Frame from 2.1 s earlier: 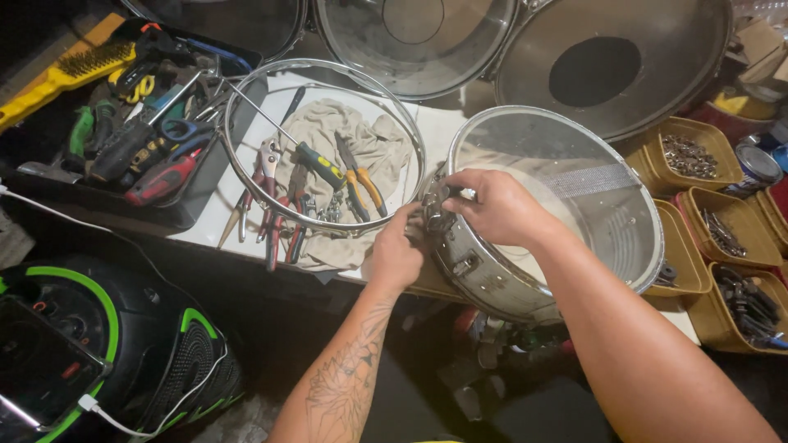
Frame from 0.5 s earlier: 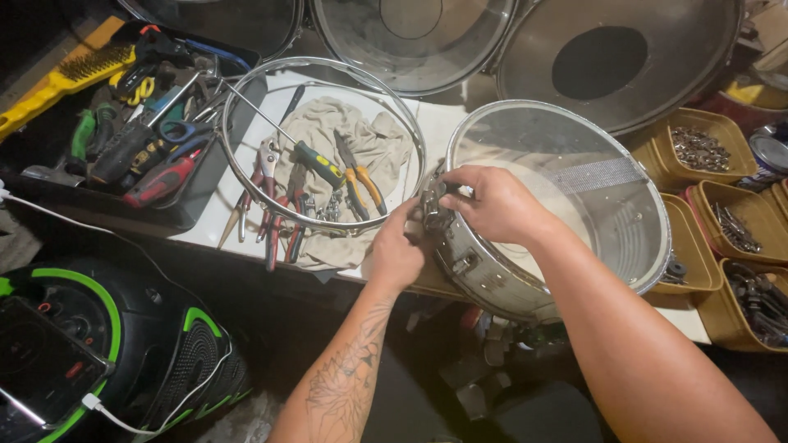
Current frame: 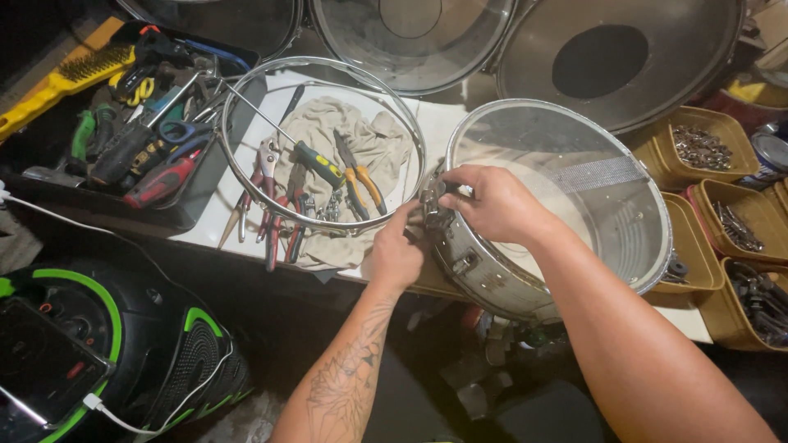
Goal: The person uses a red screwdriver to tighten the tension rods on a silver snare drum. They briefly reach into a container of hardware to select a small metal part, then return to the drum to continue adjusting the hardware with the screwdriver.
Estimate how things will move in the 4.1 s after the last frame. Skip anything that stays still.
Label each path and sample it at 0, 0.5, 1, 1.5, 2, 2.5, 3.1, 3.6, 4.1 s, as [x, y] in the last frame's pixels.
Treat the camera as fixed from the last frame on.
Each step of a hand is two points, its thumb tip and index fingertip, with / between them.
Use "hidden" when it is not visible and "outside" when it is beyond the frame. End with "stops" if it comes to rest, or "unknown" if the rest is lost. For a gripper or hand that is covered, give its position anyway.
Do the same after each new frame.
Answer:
silver snare drum: [550, 210] [551, 211] [552, 211] [553, 211] [553, 212] [552, 211] [554, 212] [562, 213] [569, 215]
left hand: [418, 246]/[420, 201] [425, 242]/[424, 203] [424, 243]/[422, 205] [412, 252]/[419, 202] [413, 249]/[421, 203] [413, 244]/[421, 202] [428, 237]/[411, 192] [442, 220]/[437, 169] [436, 222]/[443, 173]

